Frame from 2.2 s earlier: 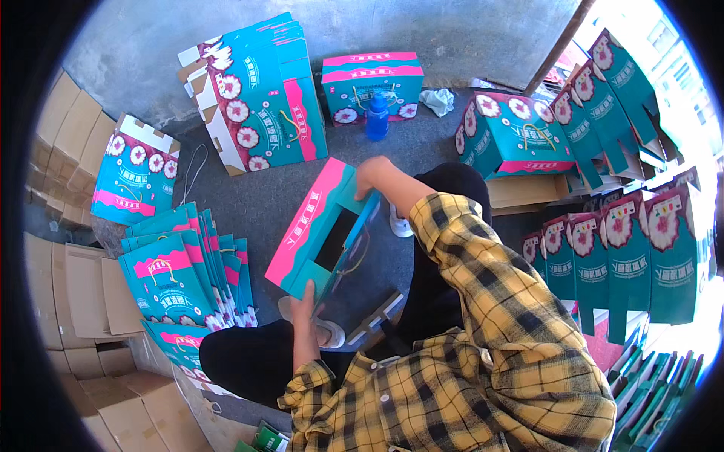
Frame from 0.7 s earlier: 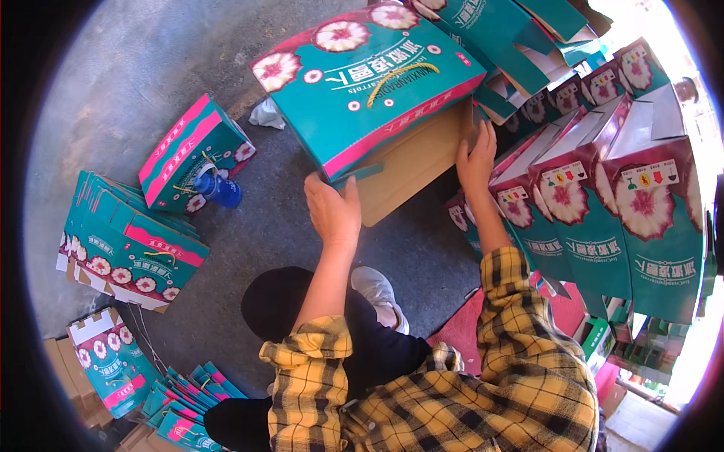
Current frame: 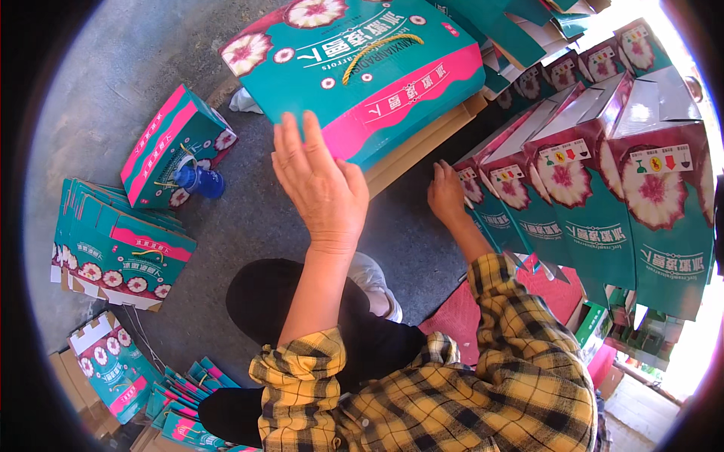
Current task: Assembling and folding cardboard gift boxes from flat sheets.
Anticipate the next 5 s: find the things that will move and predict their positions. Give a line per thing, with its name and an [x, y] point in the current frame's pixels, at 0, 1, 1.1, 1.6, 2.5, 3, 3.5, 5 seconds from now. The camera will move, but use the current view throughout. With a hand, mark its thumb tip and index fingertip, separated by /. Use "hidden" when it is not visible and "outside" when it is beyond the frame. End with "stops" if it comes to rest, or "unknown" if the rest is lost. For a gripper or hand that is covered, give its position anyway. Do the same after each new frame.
teal and pink gift box: [356, 81] [374, 74] [351, 76] [349, 84] [356, 75] [371, 73] [369, 80] [340, 283]
stack of nested teal gift boxes: [594, 192] [594, 192] [594, 192] [594, 192] [587, 192] [598, 172] [596, 161] outside
stack of nested teal gift boxes: [583, 68] [587, 65] [569, 59] [555, 45] [544, 369] stops
left hand: [333, 159]/[300, 113] [378, 125]/[368, 73] [372, 129]/[361, 77] [380, 126]/[367, 78] [371, 124]/[359, 75] [369, 125]/[362, 73] [371, 130]/[366, 80] [303, 421]/[284, 420]
right hand: [433, 179]/[437, 160] [475, 108]/[469, 104] [474, 103]/[465, 99] [469, 94]/[455, 89] [494, 209]/[489, 207] [527, 185]/[524, 186] [533, 176]/[529, 173] [289, 283]/[280, 285]

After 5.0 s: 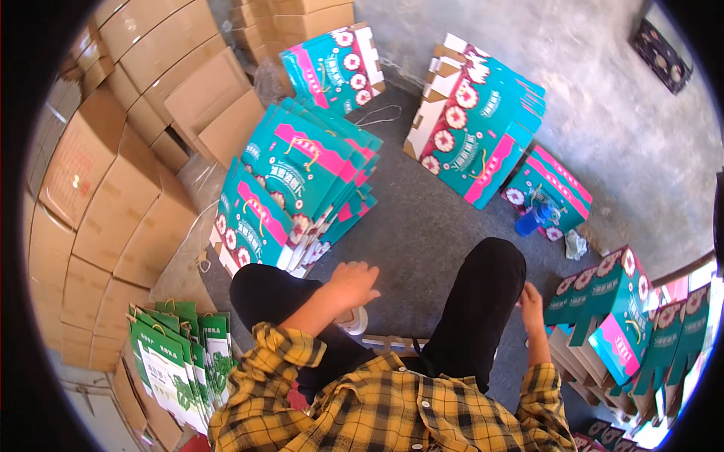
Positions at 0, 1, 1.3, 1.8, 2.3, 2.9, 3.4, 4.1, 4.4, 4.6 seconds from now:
teal and pink gift box: [249, 226] [243, 228] [248, 216] [268, 142] [479, 148] [443, 173] [452, 189] [482, 152] [480, 159] [478, 181]
left hand: [374, 292]/[372, 269] [383, 188]/[372, 179] [395, 181]/[384, 168] [380, 164]/[372, 145] [401, 159]/[376, 150] [383, 177]/[395, 167] [391, 172]/[388, 145] [455, 185]/[458, 188] [470, 181]/[470, 184] [439, 186]/[444, 183]
right hand: [519, 290]/[513, 282] [293, 230]/[296, 220] [290, 219]/[293, 217] [389, 121]/[391, 120] [642, 217]/[632, 205] [596, 238]/[585, 231] [602, 232]/[593, 228] [532, 176]/[526, 167] [474, 170]/[496, 154] [503, 176]/[501, 180]

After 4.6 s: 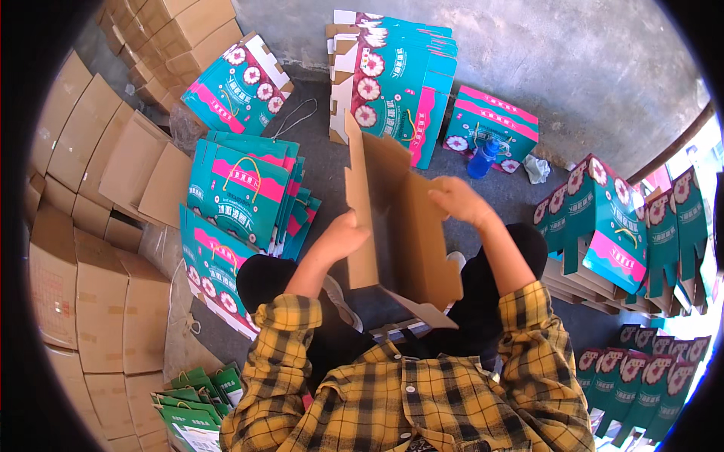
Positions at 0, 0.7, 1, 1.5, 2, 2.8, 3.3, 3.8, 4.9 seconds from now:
teal and pink gift box: [402, 226] [404, 211] [399, 208] [397, 213] [399, 216] [391, 212] [380, 217] [367, 215] [374, 223]
left hand: [366, 227]/[370, 214] [375, 237]/[379, 193] [378, 241]/[384, 196] [378, 241]/[385, 196] [383, 236]/[379, 215] [416, 285]/[404, 261] [370, 286]/[376, 265] [360, 256]/[339, 233] [290, 246]/[304, 244]
right hand: [429, 188]/[428, 186] [440, 154]/[440, 137] [427, 146]/[430, 125] [401, 282]/[407, 271] [410, 261]/[411, 256] [415, 151]/[421, 147] [412, 178]/[418, 185] [410, 212]/[399, 173] [423, 157]/[422, 163]

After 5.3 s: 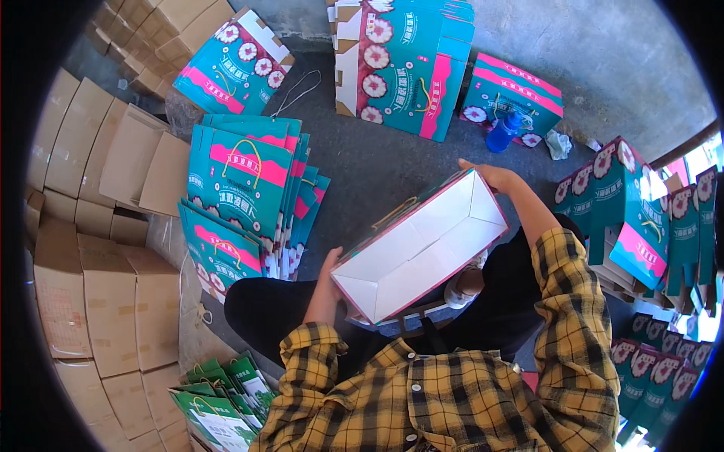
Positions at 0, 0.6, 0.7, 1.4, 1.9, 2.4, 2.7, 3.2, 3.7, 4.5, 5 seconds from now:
teal and pink gift box: [419, 243] [410, 194] [407, 200] [408, 227] [407, 218] [405, 209] stops
left hand: [336, 247]/[354, 250] [312, 236]/[322, 224] [315, 236]/[325, 225] [369, 256]/[359, 250] [385, 267]/[367, 255] [352, 243]/[361, 246] [351, 246]/[366, 257] [342, 254]/[359, 261] [343, 247]/[358, 255] [384, 247]/[347, 226] [373, 247]/[365, 243]
right hand: [455, 160]/[455, 183] [488, 147]/[472, 142] [479, 150]/[460, 161] [448, 188]/[450, 187] [432, 167]/[436, 161] [416, 140]/[434, 148] [409, 139]/[438, 132] [430, 175]/[432, 141] [406, 171]/[394, 162] [455, 150]/[461, 153] [437, 156]/[448, 160]

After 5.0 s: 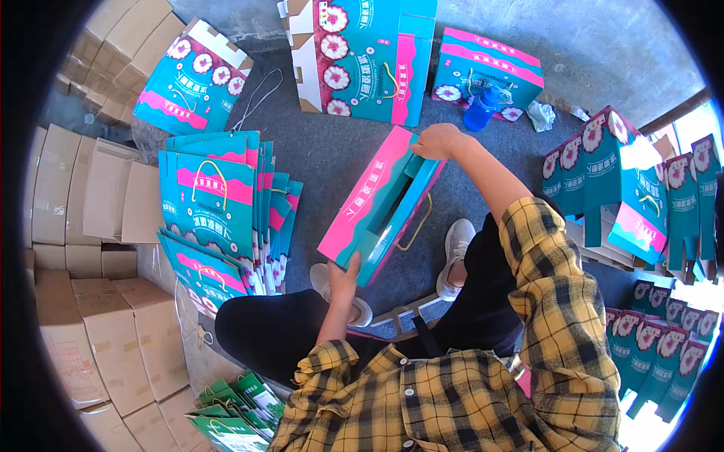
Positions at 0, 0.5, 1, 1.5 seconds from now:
teal and pink gift box: [382, 206] [400, 202] [390, 168] [638, 155]
left hand: [358, 250]/[350, 246] [358, 249]/[367, 258] [358, 241]/[352, 234] [588, 191]/[579, 139]
right hand: [415, 145]/[429, 148] [435, 163]/[450, 153] [459, 128]/[462, 99] [659, 226]/[670, 218]

